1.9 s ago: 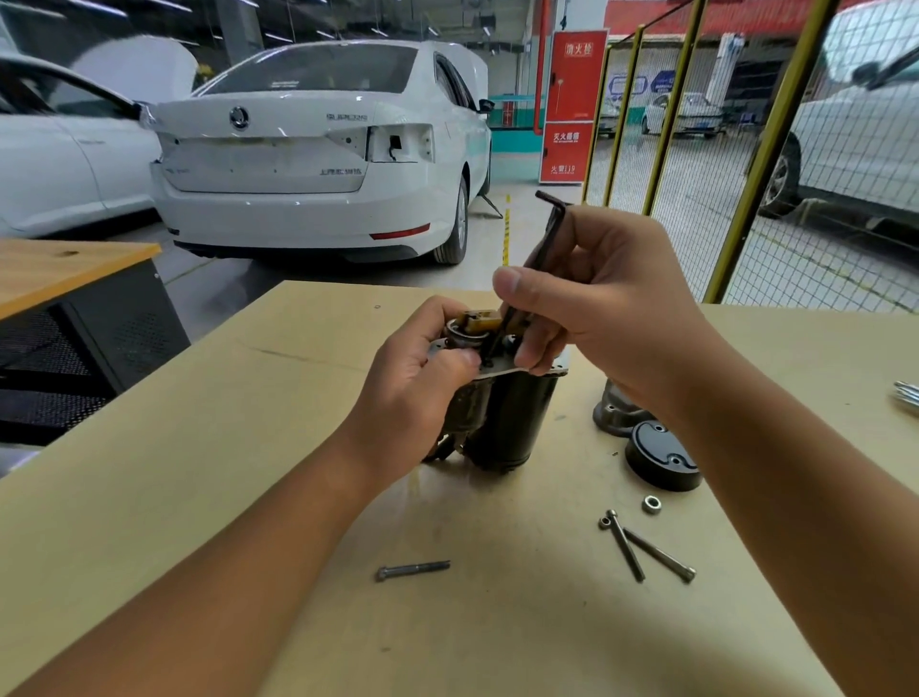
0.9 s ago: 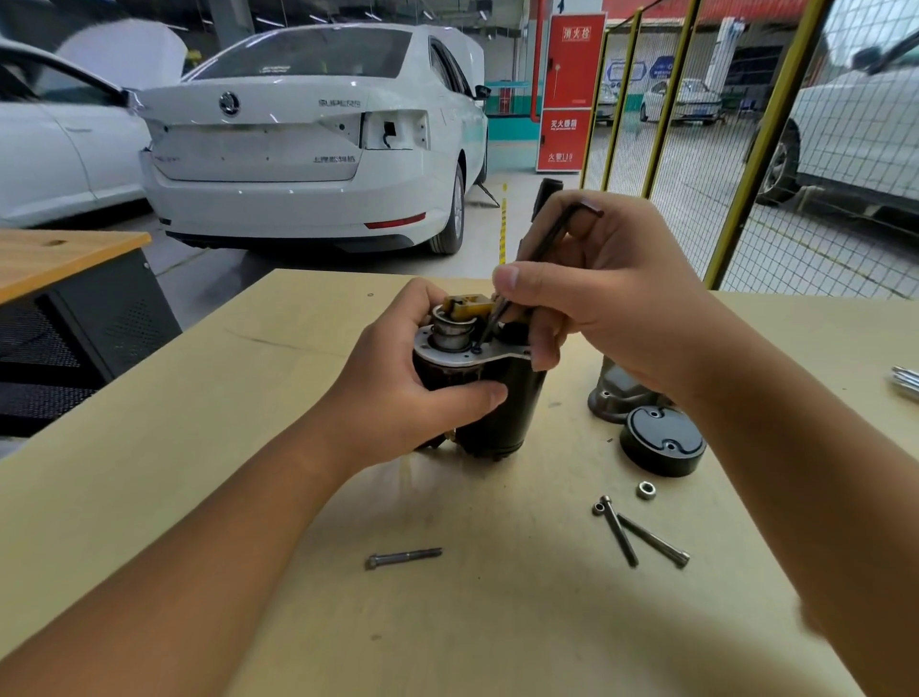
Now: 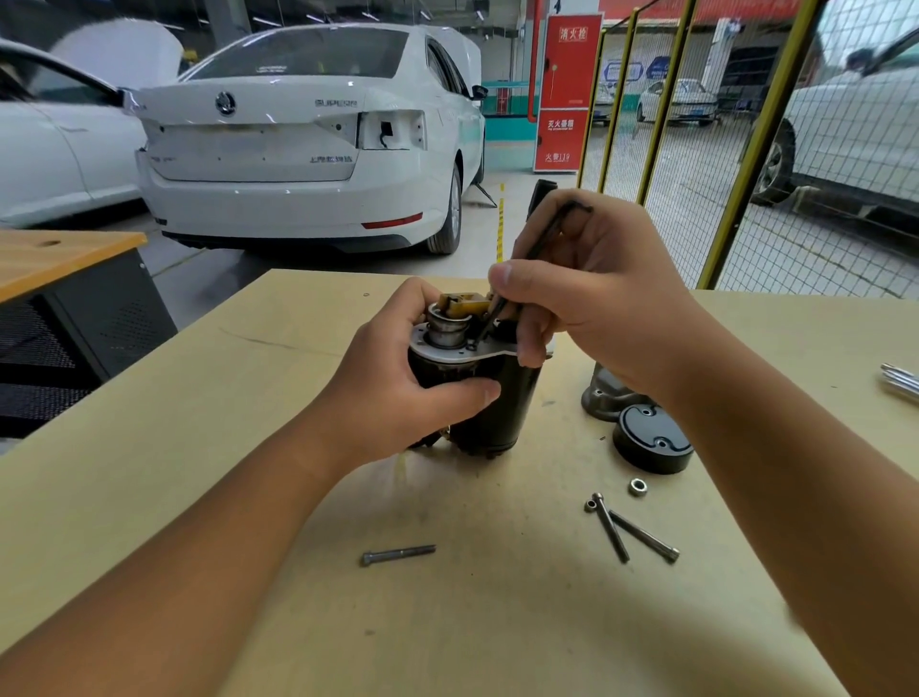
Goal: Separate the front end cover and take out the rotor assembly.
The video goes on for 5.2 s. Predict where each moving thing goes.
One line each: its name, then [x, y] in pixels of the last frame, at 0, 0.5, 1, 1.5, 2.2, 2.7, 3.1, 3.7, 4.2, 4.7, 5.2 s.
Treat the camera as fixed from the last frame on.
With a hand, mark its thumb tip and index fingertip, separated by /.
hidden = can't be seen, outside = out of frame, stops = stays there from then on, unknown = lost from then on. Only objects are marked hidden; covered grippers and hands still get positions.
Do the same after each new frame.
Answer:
black starter motor: [485, 374] [485, 372] [483, 371] [487, 370] [488, 365] [486, 368] [495, 362] [504, 362] [544, 380] [513, 367] [526, 370]
black L-shaped hex key: [527, 259] [521, 261] [510, 252] [499, 255] [494, 229] [492, 231] [554, 221] [779, 416] [823, 479] stops
left hand: [498, 383]/[469, 320] [494, 382]/[469, 324] [498, 379]/[460, 310] [494, 381]/[465, 313] [503, 378]/[461, 316] [500, 382]/[458, 320] [497, 374]/[472, 313] [505, 375]/[489, 300] [561, 385]/[533, 311] [506, 371]/[491, 307] [528, 380]/[508, 302]
right hand: [495, 273]/[520, 267] [481, 276]/[507, 260] [485, 273]/[513, 181] [547, 175]/[488, 173] [470, 257]/[482, 274] [470, 267]/[486, 270] [538, 215]/[538, 229] [784, 443]/[803, 451] [811, 456]/[826, 439] [851, 476]/[863, 471] [895, 464]/[895, 464]

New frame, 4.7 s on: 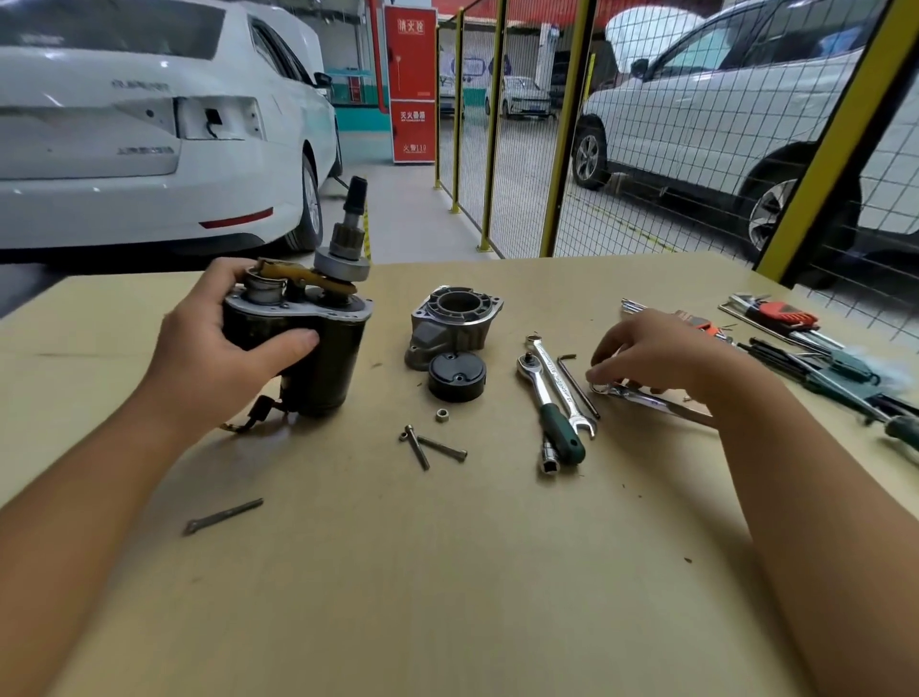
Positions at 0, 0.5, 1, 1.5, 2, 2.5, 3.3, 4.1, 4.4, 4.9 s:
short silver bolt: hidden hidden hidden hidden [590, 352] [486, 498] stops
chrome bit socket: [549, 458] [549, 458] [549, 458] [549, 458] [549, 458] [549, 458] [511, 365] [297, 250] [306, 275] [304, 276]
right hand: [586, 377]/[593, 372] [612, 364]/[612, 364] [622, 374]/[615, 372] [613, 377]/[619, 380] [578, 322]/[579, 318] [501, 404]/[513, 387] [509, 339]/[512, 370] [297, 207]/[306, 221] [303, 238]/[313, 253] [299, 246]/[306, 250]

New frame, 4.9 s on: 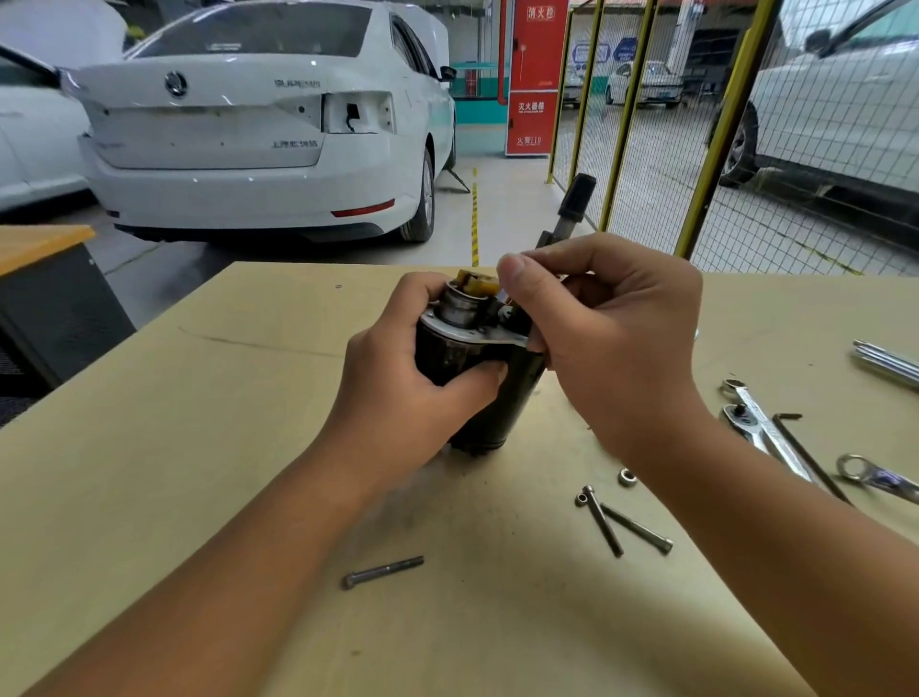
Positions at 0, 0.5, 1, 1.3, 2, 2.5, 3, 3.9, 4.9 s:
chrome bit socket: [501, 296] [505, 291] [507, 289] [506, 288] [506, 289] [507, 291] [509, 295] [504, 291] [491, 276]
left hand: [501, 364]/[473, 291] [501, 364]/[474, 292] [499, 364]/[475, 292] [500, 362]/[475, 290] [497, 365]/[474, 293] [498, 364]/[474, 289] [499, 365]/[475, 292] [497, 367]/[474, 291] [502, 295]/[513, 257]
right hand: [510, 261]/[518, 267] [517, 275]/[514, 256] [516, 270]/[516, 258] [515, 266]/[516, 263] [523, 274]/[511, 247] [503, 272]/[509, 254] [516, 272]/[517, 269] [514, 267]/[516, 259] [525, 222]/[535, 246]

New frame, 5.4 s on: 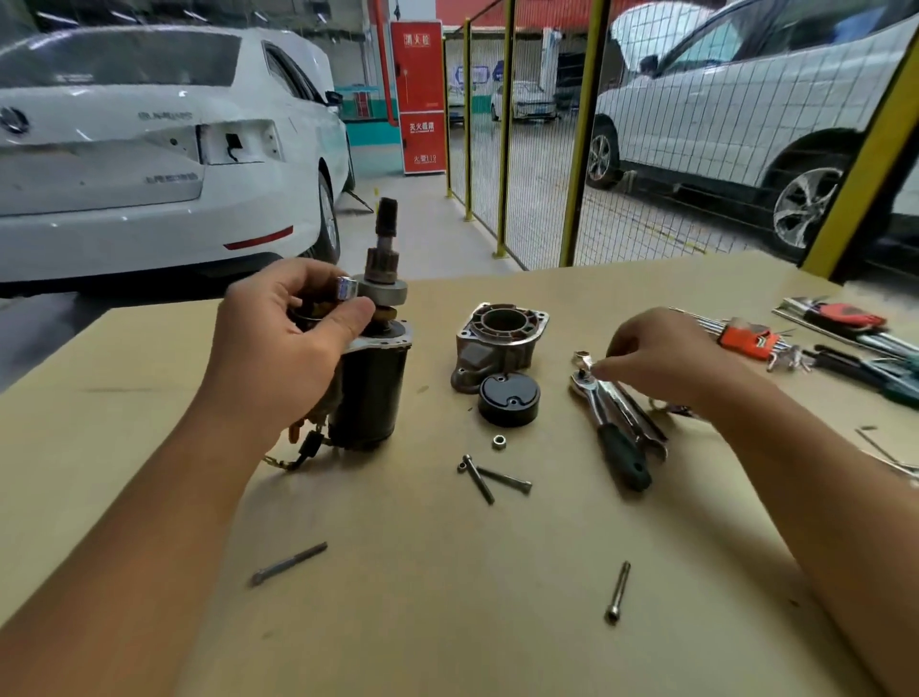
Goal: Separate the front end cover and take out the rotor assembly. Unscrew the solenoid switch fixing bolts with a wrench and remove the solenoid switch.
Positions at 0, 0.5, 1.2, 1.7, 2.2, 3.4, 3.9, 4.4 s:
black starter motor: [366, 371] [363, 373] [379, 375] [406, 369] [448, 359] [450, 361] [441, 361] [434, 361]
chrome bit socket: [346, 289] [342, 292] [354, 291] [384, 285] [429, 277] [435, 275] [426, 275] [418, 276]
long offset ring wrench: [753, 428] [753, 428] [701, 409] stops
black hex key set in green holder: [876, 377] [876, 377] [876, 377] [876, 377] [868, 386] [838, 400] stops
left hand: [364, 296]/[351, 277] [354, 310]/[341, 294] [360, 314]/[357, 294] [385, 309]/[389, 283] [433, 286]/[425, 269] [445, 283]/[420, 260] unknown
right hand: [592, 370]/[610, 372] [709, 366]/[721, 349] [661, 404]/[666, 397] [815, 316]/[812, 311] [828, 388]/[815, 378] outside outside outside/[913, 592]

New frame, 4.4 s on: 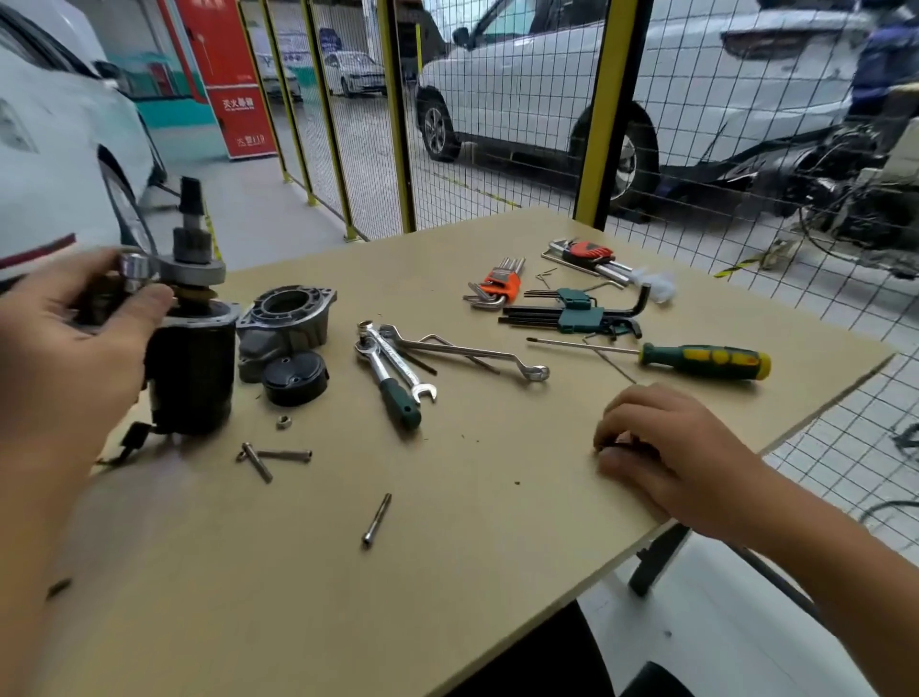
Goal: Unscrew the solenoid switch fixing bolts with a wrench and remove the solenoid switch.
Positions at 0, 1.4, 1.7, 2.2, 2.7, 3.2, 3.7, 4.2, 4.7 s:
black starter motor: [184, 355] [177, 351] [175, 348] [173, 352] [180, 353] [177, 349] [174, 355] [162, 348] [155, 349]
chrome extension bar: [639, 447] hidden hidden [131, 213] [125, 217] [305, 300] [318, 397] stops
short chrome socket: [606, 451] [297, 413] stops
left hand: [169, 280]/[160, 265] [160, 291]/[142, 268] [161, 291]/[145, 271] [158, 290]/[143, 267] [167, 294]/[150, 272] [145, 289]/[139, 274] [148, 287]/[145, 276] [185, 359]/[122, 267] [171, 355]/[108, 291]
right hand: [595, 451]/[592, 447] [296, 418]/[317, 407] [241, 284]/[189, 246] [123, 256]/[134, 251] [122, 233]/[94, 227] [287, 315]/[276, 317] [293, 348]/[298, 349] [124, 241]/[146, 251] [131, 267]/[136, 261]

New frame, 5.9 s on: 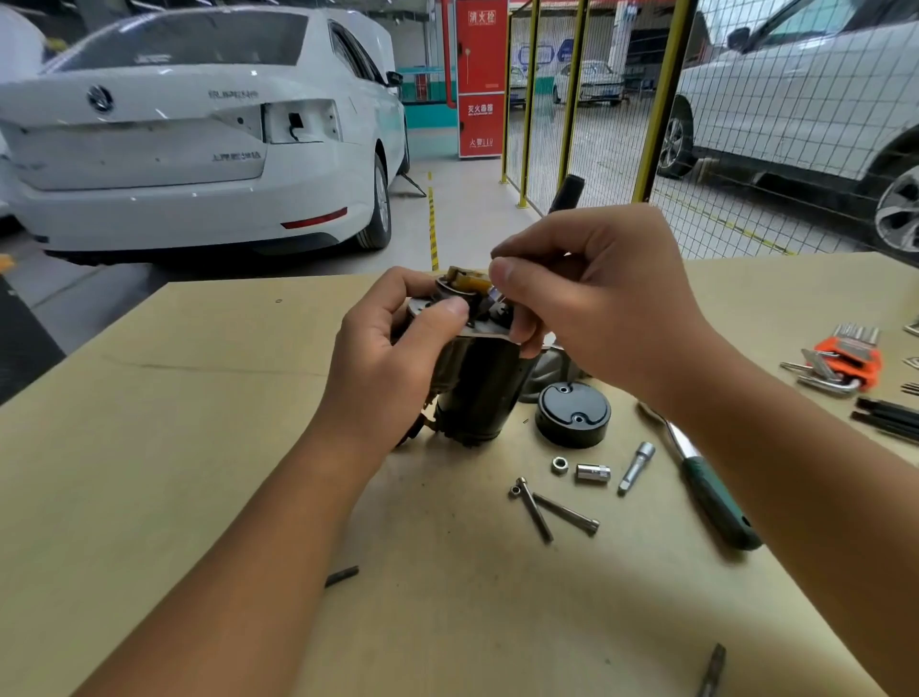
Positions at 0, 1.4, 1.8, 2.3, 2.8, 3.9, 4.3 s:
black starter motor: [477, 362] [476, 369] [478, 369] [487, 371] [481, 377] [479, 384] [468, 374]
chrome bit socket: [495, 302] hidden hidden hidden hidden [468, 267] [454, 266]
left hand: [455, 299]/[462, 310] [487, 285]/[480, 283] [480, 292]/[468, 265] [509, 293]/[483, 273] [504, 361]/[469, 297] [466, 296]/[475, 272] [493, 329]/[468, 273]
right hand: [501, 271]/[495, 273] [434, 210]/[513, 268] [456, 262]/[507, 275] [460, 204]/[526, 241] [446, 235]/[487, 255] [451, 286]/[462, 258] [449, 268]/[450, 264]

